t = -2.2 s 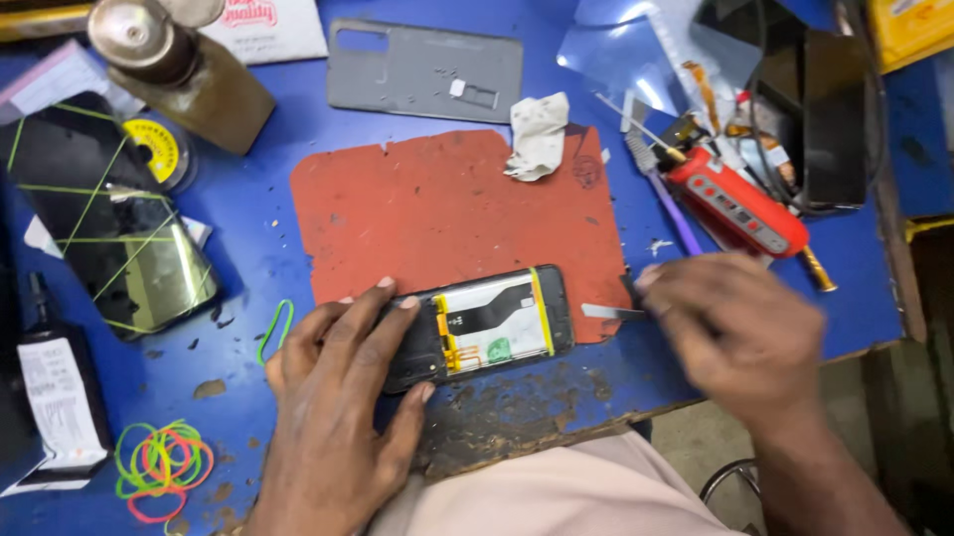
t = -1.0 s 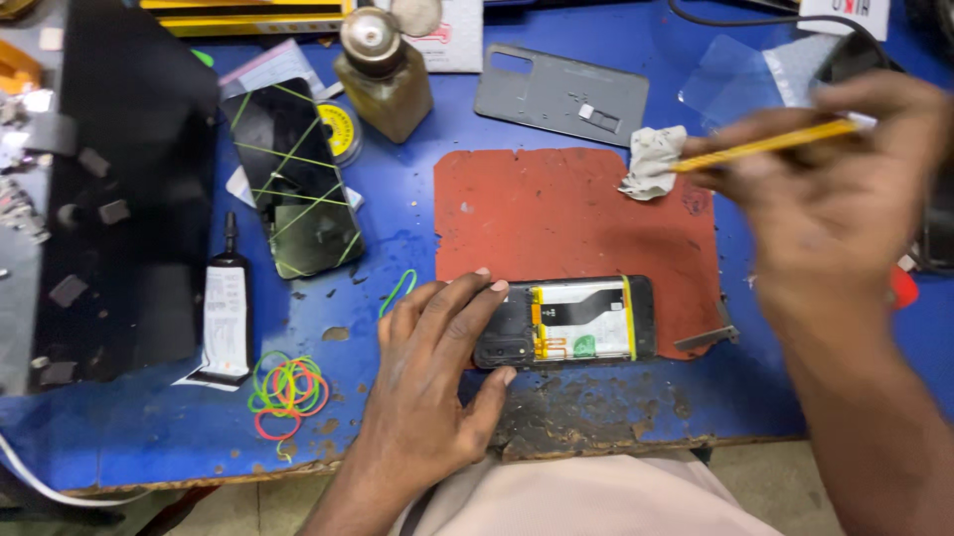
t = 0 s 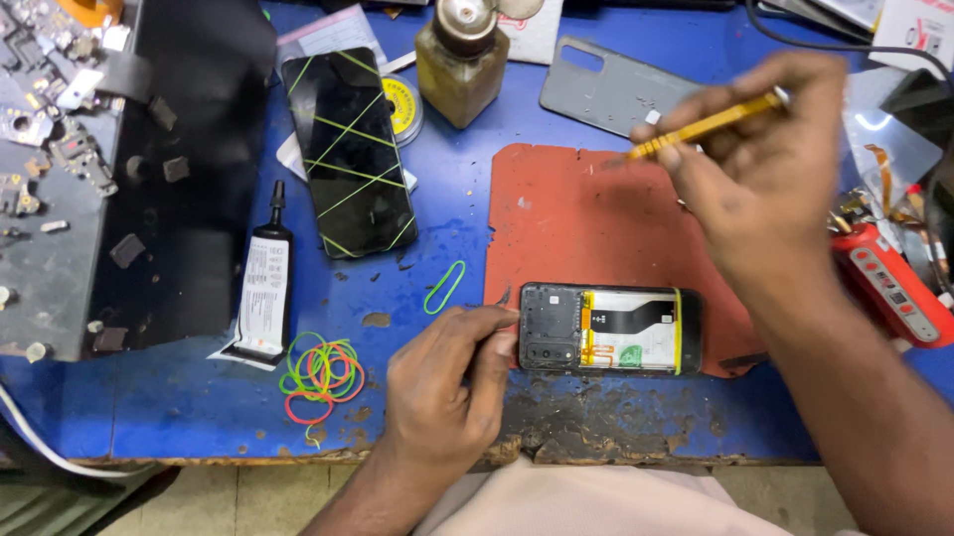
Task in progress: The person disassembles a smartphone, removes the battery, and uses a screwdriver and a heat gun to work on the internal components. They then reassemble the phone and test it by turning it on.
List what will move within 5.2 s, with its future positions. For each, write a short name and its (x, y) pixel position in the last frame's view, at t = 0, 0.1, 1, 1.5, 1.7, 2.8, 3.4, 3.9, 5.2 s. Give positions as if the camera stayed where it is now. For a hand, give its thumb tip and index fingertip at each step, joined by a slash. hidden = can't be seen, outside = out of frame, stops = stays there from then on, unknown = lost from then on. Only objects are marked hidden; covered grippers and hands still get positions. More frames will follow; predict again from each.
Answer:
gold precision screwdriver: (701, 127) (699, 197) (637, 357) (630, 358) (641, 354) (681, 362) (635, 381) (600, 371) (603, 362)
left hand: (505, 329)/(506, 318) (519, 337)/(518, 317) (545, 365)/(527, 355) (552, 368)/(528, 346) (574, 401)/(535, 317) (416, 362)/(429, 378) (222, 531)/(216, 532) (128, 479)/(129, 483) (491, 337)/(503, 317)
right hand: (671, 145)/(743, 99) (677, 219)/(748, 181) (627, 374)/(692, 341) (616, 372)/(677, 341) (627, 370)/(691, 330) (678, 376)/(748, 326) (638, 390)/(658, 372) (635, 399)/(646, 382) (605, 387)/(617, 363)

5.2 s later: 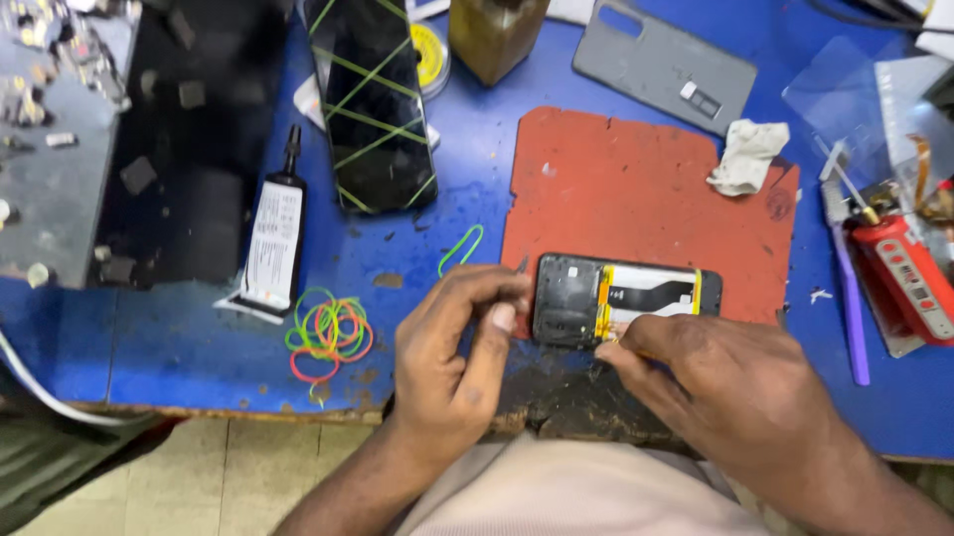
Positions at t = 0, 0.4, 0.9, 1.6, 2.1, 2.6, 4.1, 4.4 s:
gold precision screwdriver: (614, 339) (688, 265) (661, 54) (663, 296) (653, 305) (635, 252) (602, 251) (602, 246)
left hand: (502, 306)/(517, 285) (509, 307)/(524, 290) (505, 297)/(514, 278) (556, 325)/(538, 316) (561, 324)/(547, 302) (508, 304)/(527, 268) (547, 330)/(563, 284) (562, 340)/(564, 281)
right hand: (612, 367)/(626, 343) (640, 290)/(668, 240) (630, 69)/(687, 1) (640, 320)/(708, 276) (623, 323)/(684, 276) (602, 263)/(640, 227) (570, 268)/(580, 238) (582, 262)/(602, 216)

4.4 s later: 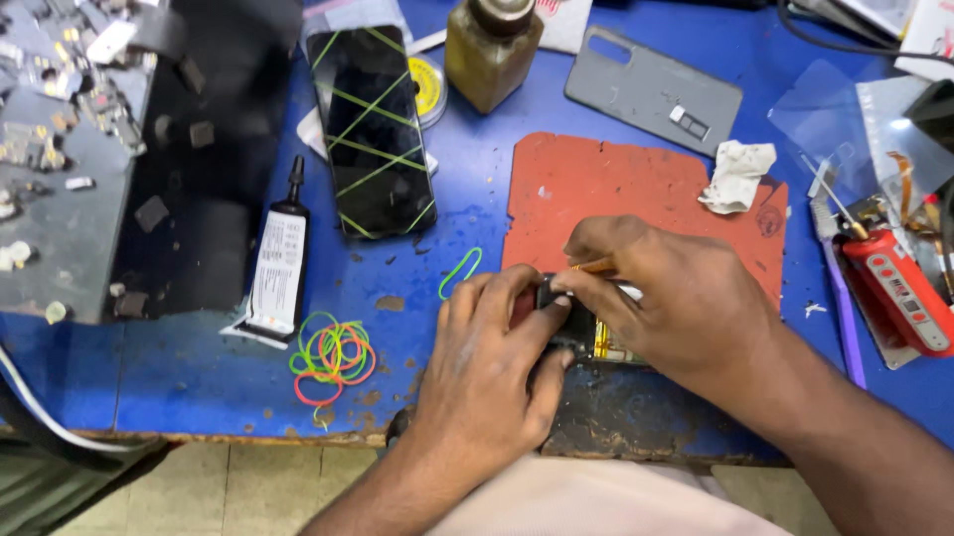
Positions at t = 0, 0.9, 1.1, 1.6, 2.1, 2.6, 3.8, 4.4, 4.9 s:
gold precision screwdriver: (596, 268) (771, 107) (706, 247) (663, 304) (672, 313) (681, 319) (647, 340) (615, 317) (629, 322)
left hand: (560, 360)/(560, 303) (564, 344)/(550, 290) (567, 351)/(550, 287) (561, 347)/(557, 336) (558, 344)/(557, 330) (544, 334)/(546, 320) (523, 359)/(520, 351) (524, 393)/(532, 380) (522, 391)/(527, 383)
right hand: (577, 284)/(595, 239) (729, 126)/(816, 83) (686, 269)/(750, 232) (652, 323)/(707, 289) (652, 330)/(715, 299) (663, 331)/(736, 302) (629, 354)/(660, 334) (593, 345)/(614, 312) (579, 332)/(586, 319)

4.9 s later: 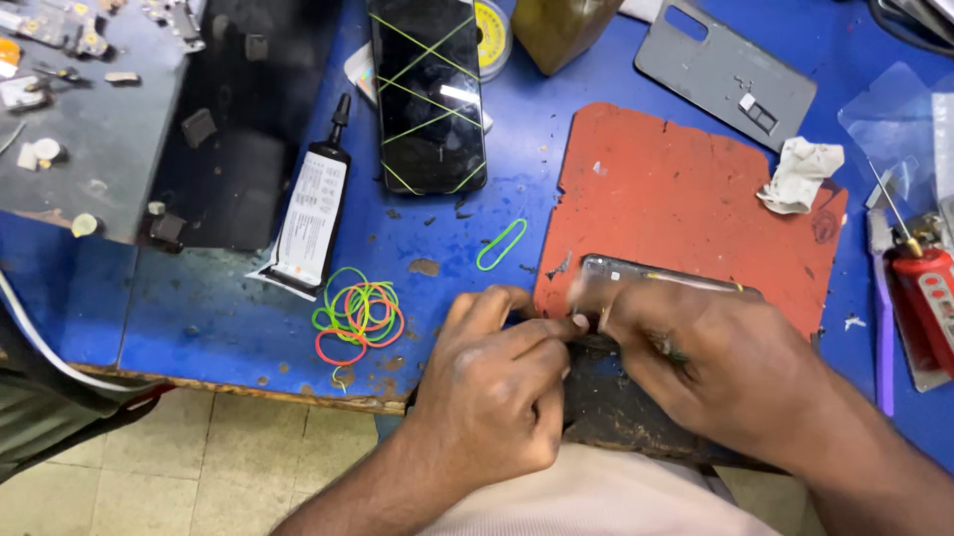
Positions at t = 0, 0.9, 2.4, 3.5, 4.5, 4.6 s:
gold precision screwdriver: (666, 318) (712, 334) (721, 330) (671, 316) (681, 368) (677, 360)
left hand: (543, 377)/(552, 369) (560, 351)/(562, 338) (558, 346)/(563, 334) (588, 361)/(586, 344) (582, 356)/(579, 339) (591, 365)/(594, 315)
right hand: (611, 323)/(622, 310) (671, 350)/(750, 304) (681, 333)/(739, 316) (652, 328)/(690, 312) (637, 376)/(704, 350) (641, 373)/(707, 341)

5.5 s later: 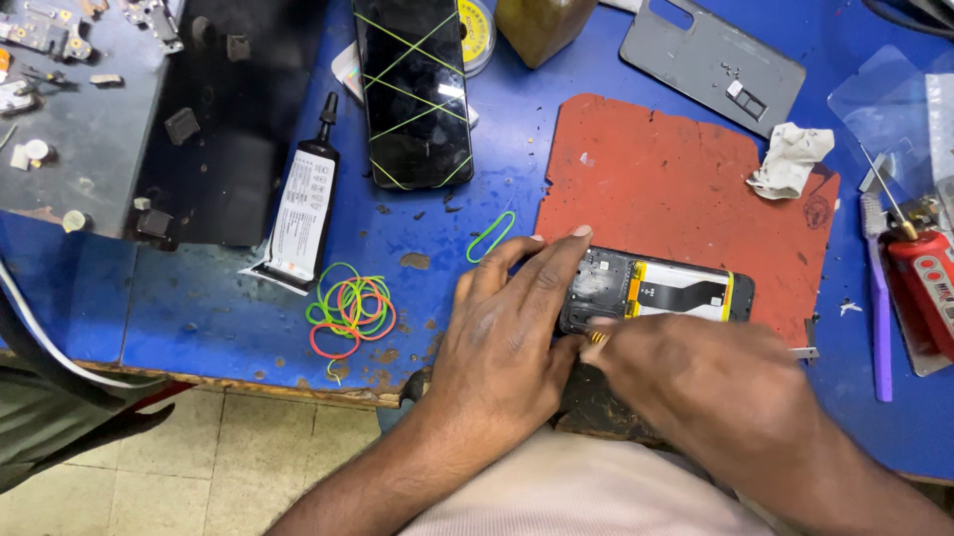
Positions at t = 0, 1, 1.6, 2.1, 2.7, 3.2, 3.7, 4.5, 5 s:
gold precision screwdriver: (599, 339) hidden (598, 340) (617, 337) (639, 334) (645, 336) (612, 325) (772, 187) (896, 80)
left hand: (570, 345)/(578, 229) (562, 341)/(564, 228) (548, 342)/(564, 239) (552, 341)/(564, 231) (565, 347)/(573, 231) (569, 348)/(576, 231) (571, 347)/(575, 229) (564, 344)/(571, 232) (623, 365)/(645, 251)
right hand: (602, 376)/(613, 346) (582, 361)/(588, 329) (585, 390)/(564, 343) (586, 362)/(563, 318) (612, 357)/(625, 312) (620, 356)/(651, 313) (609, 358)/(625, 324) (601, 361)/(612, 330) (838, 104)/(931, 49)

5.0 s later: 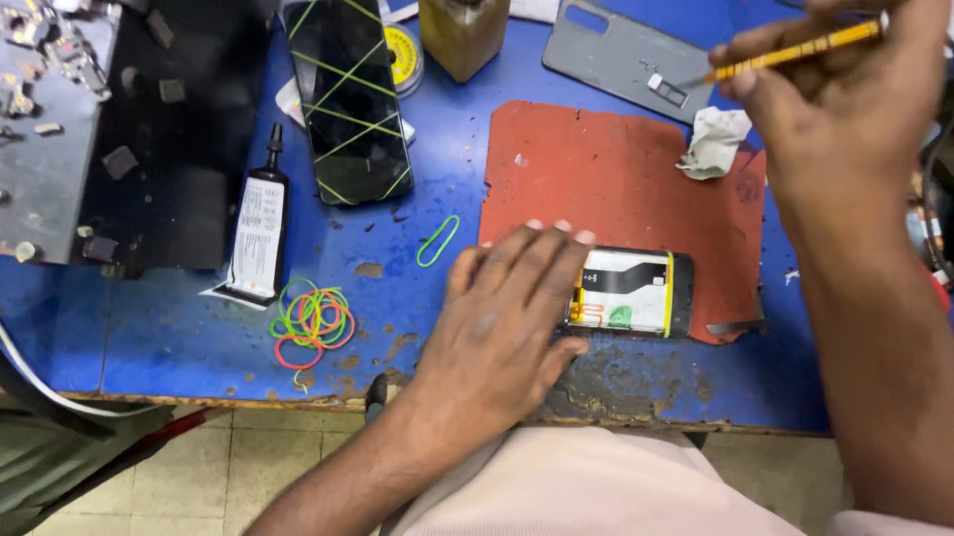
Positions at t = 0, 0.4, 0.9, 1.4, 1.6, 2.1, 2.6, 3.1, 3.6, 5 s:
gold precision screwdriver: (787, 54) (731, 15) (798, 185) (783, 239) (780, 244) (809, 259) (765, 280) (741, 272) (723, 264) (772, 280)
left hand: (579, 349)/(580, 236) (547, 334)/(557, 227) (705, 256)/(709, 192) (658, 267)/(650, 260) (659, 269)/(651, 259) (648, 274)/(646, 264) (633, 280)/(624, 272) (633, 285)/(621, 276) (634, 295)/(626, 281) (645, 298)/(631, 278)
right hand: (744, 82)/(810, 23) (704, 38)/outside (776, 207)/(858, 156) (758, 254)/(837, 220) (749, 255)/(831, 226) (769, 265)/(865, 247) (733, 289)/(797, 258) (701, 287)/(748, 244) (694, 282)/(716, 258) (734, 292)/(821, 250)

